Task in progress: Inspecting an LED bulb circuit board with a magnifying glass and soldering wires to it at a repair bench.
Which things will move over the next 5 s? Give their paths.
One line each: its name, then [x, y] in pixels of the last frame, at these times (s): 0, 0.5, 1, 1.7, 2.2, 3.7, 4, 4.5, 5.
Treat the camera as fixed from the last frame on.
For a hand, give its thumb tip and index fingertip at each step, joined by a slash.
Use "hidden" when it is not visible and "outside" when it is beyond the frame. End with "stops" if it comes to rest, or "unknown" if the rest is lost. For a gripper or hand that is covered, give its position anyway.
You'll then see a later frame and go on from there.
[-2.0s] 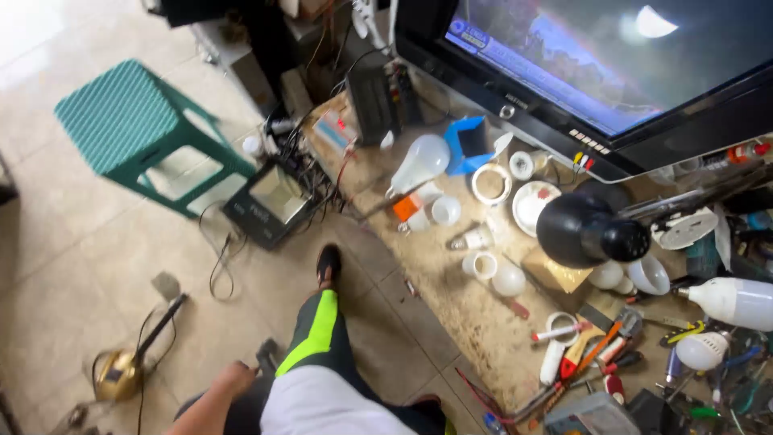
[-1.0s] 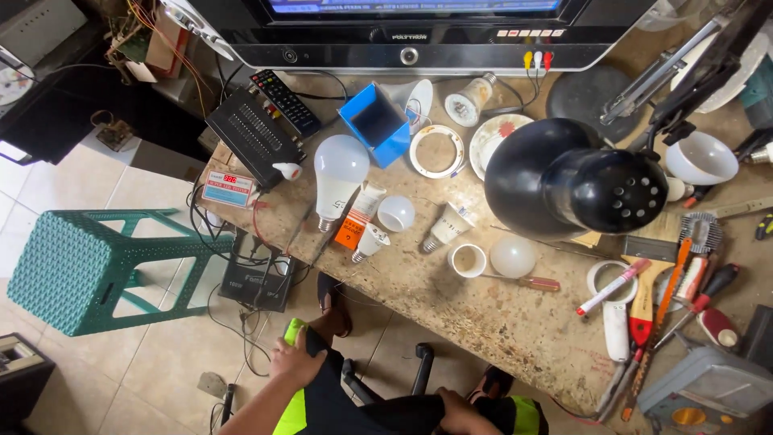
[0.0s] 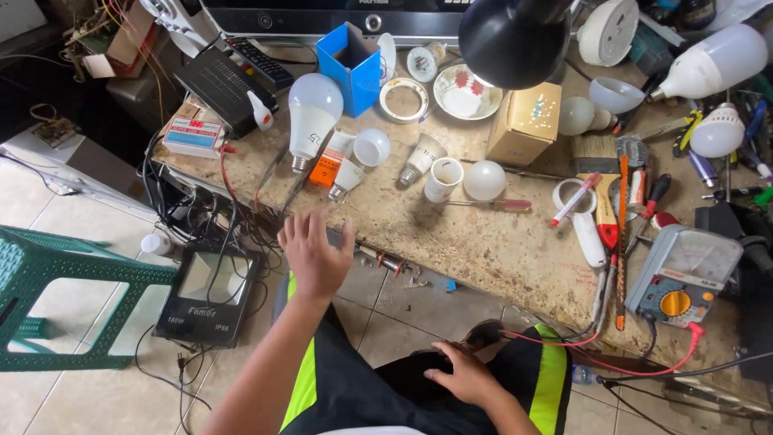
small LED bulb with exposed circuit board: [347, 179] [347, 179] [419, 198] [426, 214] [429, 216] [421, 215] [423, 213] [426, 211] [447, 170]
left hand: [346, 221]/[331, 210] [373, 186]/[349, 157] [429, 217]/[406, 185] [436, 228]/[417, 190] [436, 230]/[421, 192] [429, 234]/[415, 191] [430, 231]/[416, 188] [431, 226]/[418, 188] [454, 184]/[435, 151]
right hand: [428, 374]/[432, 347] [438, 342]/[443, 330] [441, 341]/[438, 314] [509, 243]/[509, 239] [504, 243]/[504, 238] stops

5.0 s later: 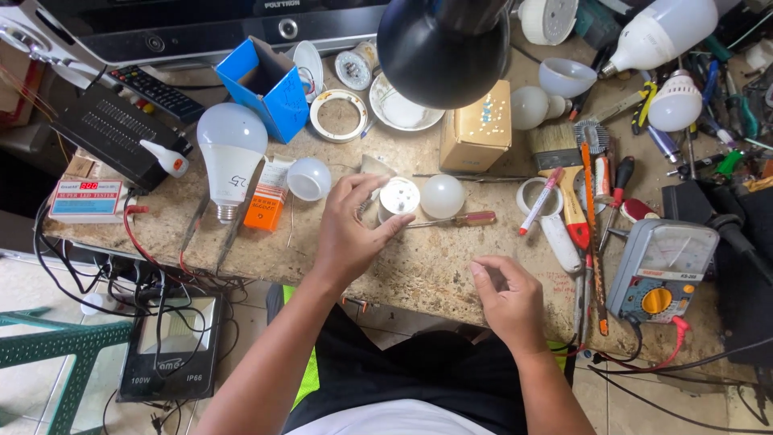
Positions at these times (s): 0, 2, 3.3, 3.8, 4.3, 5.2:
black desk lamp: [443, 46] [466, 69] [461, 39] stops
brown cardboard box: [476, 130] [476, 130] [486, 122] [501, 125] stops
frosted white bulb dome: [442, 196] [442, 196] [442, 196] [442, 196] [458, 188] [467, 185]
left hand: [410, 216]/[382, 177] [514, 19]/outside [416, 236]/[364, 202] [411, 231]/[362, 198] [385, 241]/[361, 203] [359, 205]/[348, 193]
right hand: [473, 265]/[472, 261] [482, 271]/[479, 265] [454, 148]/[531, 95] [477, 170]/[505, 139] [449, 202]/[463, 166] [455, 234]/[458, 229]

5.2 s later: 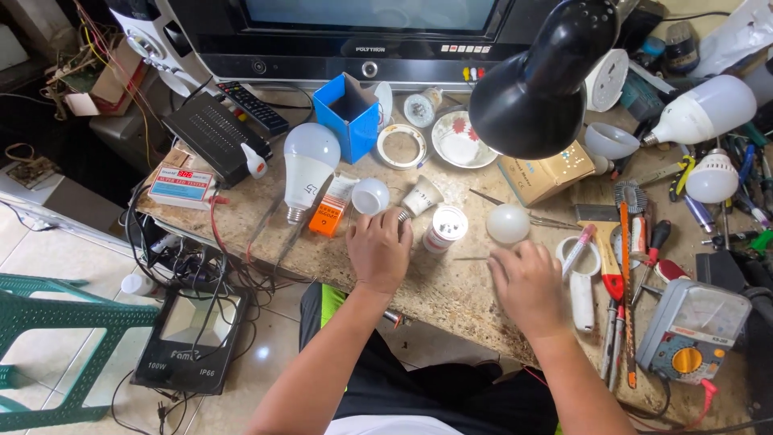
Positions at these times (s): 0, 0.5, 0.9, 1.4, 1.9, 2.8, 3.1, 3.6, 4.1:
small LED bulb with exposed circuit board: [449, 222] [449, 222] [447, 222] [470, 244] [478, 241] [481, 247] [483, 250] [477, 253] [476, 254]
small white cylindrical cup: [440, 239] [440, 239] [437, 242] [457, 261] [463, 248] [462, 253] [463, 257] [458, 262] [457, 263]
screwdriver with translucent red handle: [486, 259] [506, 242] [518, 259] stops
white magnifying glass: [580, 278] [580, 278] [583, 272] [604, 268] [488, 288] [495, 298] [495, 300] [490, 303] [487, 306]
left hand: [407, 225]/[399, 212] [403, 242]/[405, 210] [469, 248]/[432, 211] [480, 271]/[464, 218] [490, 265]/[472, 231] [485, 267]/[480, 229] [485, 265]/[479, 234] [487, 267]/[465, 243] [479, 261]/[464, 243]
right hand: [491, 265]/[494, 261] [508, 249]/[512, 249] [567, 288]/[588, 277] [599, 301]/[620, 278] [487, 321]/[502, 298] [494, 332]/[513, 309] [492, 335]/[512, 312] [488, 339]/[510, 314] [485, 343]/[508, 318]

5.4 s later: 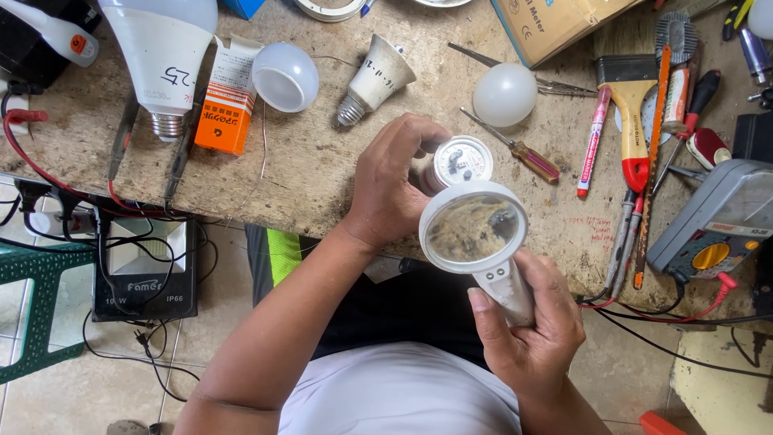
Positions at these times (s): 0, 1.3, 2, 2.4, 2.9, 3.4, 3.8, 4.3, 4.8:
small LED bulb with exposed circuit board: [463, 163] [466, 164] [468, 163] [470, 166] [471, 167] [472, 164] [469, 152] [463, 141] [464, 137]
small white cylindrical cup: [434, 174] [436, 177] [439, 177] [440, 176] [440, 177] [442, 174] [439, 164] [436, 154] [436, 151]
white magnifying glass: [483, 248] [490, 254] [505, 251] [503, 252] [502, 252] [499, 248] [493, 241] [487, 231] [489, 227]
left hand: [475, 180]/[445, 145] [480, 196]/[456, 141] [480, 197]/[457, 137] [480, 200]/[463, 140] [480, 197]/[465, 137] [481, 198]/[471, 135] [485, 192]/[466, 120] [478, 186]/[460, 106] [472, 173]/[458, 102]
right hand: [478, 294]/[511, 254] [487, 301]/[518, 263] [498, 299]/[535, 260] [497, 299]/[536, 259] [497, 299]/[536, 258] [495, 296]/[531, 254] [490, 287]/[521, 249] [485, 280]/[514, 238] [488, 275]/[517, 233]

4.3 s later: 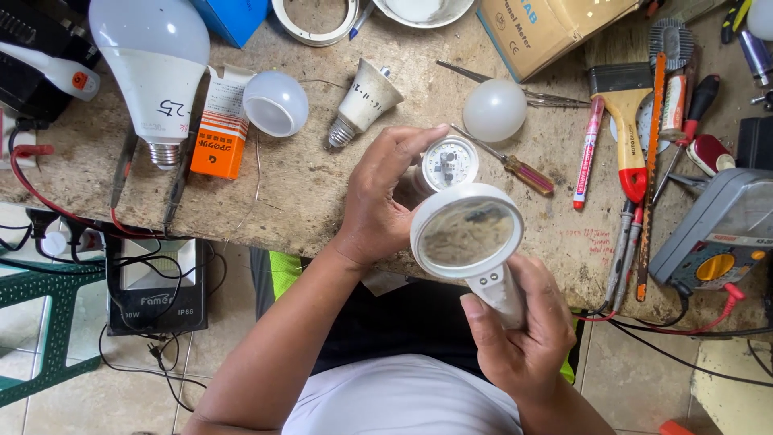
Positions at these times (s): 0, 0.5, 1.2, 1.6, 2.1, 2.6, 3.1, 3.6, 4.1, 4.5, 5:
small white cylindrical cup: [423, 176] [422, 173] [421, 177] [422, 178] [422, 179] [423, 180] [424, 178] [423, 177] [425, 178] [428, 178] [437, 189]
white magnifying glass: [476, 251] [479, 247] [479, 243] [485, 234] [487, 232] [487, 233] [488, 236] [486, 238] [485, 249] [479, 252] [624, 212]
left hand: [466, 207]/[444, 130] [460, 194]/[443, 125] [463, 198]/[442, 137] [462, 200]/[457, 156] [461, 191]/[456, 148] [466, 205]/[447, 146] [464, 204]/[429, 135] [463, 204]/[429, 131] [451, 200]/[429, 137] [455, 202]/[433, 136] [468, 205]/[422, 135]
right hand: [474, 301]/[503, 258] [477, 296]/[506, 253] [475, 291]/[505, 250] [480, 285]/[510, 244] [481, 284]/[515, 243] [481, 284]/[515, 242] [483, 285]/[514, 245] [480, 287]/[513, 249] [481, 299]/[514, 256] [477, 297]/[509, 255] [595, 246]/[645, 221]

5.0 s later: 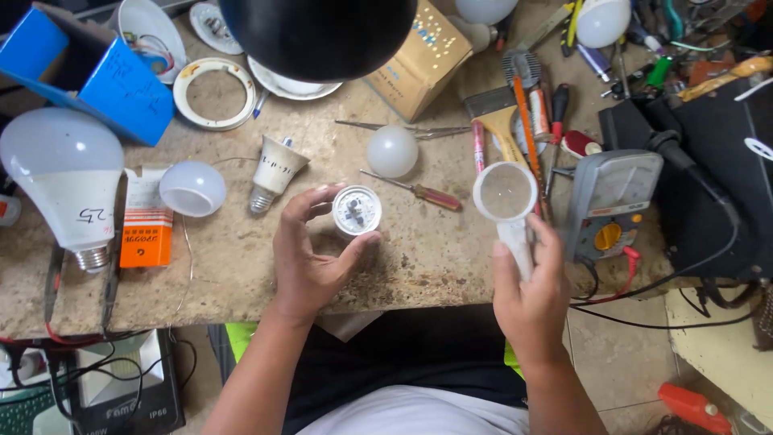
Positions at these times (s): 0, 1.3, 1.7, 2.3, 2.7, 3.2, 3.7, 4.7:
white magnifying glass: [510, 211] [489, 214] stops
black corded soldering iron: hidden [713, 173] [724, 197] [714, 235] [726, 230] [716, 237] [754, 261] [734, 235]
left hand: [382, 237]/[322, 189] [373, 246]/[316, 185] [376, 246]/[319, 185] [372, 242]/[320, 185] [345, 241]/[305, 191] [324, 236]/[299, 191] [318, 246]/[295, 198] [318, 241]/[300, 194]
right hand: [498, 245]/[530, 214] [614, 205]/[654, 197] [730, 220]/[721, 206] [709, 250]/[708, 234] [750, 237]/[716, 240] [715, 247]/[712, 231] outside [768, 232]/[735, 247]

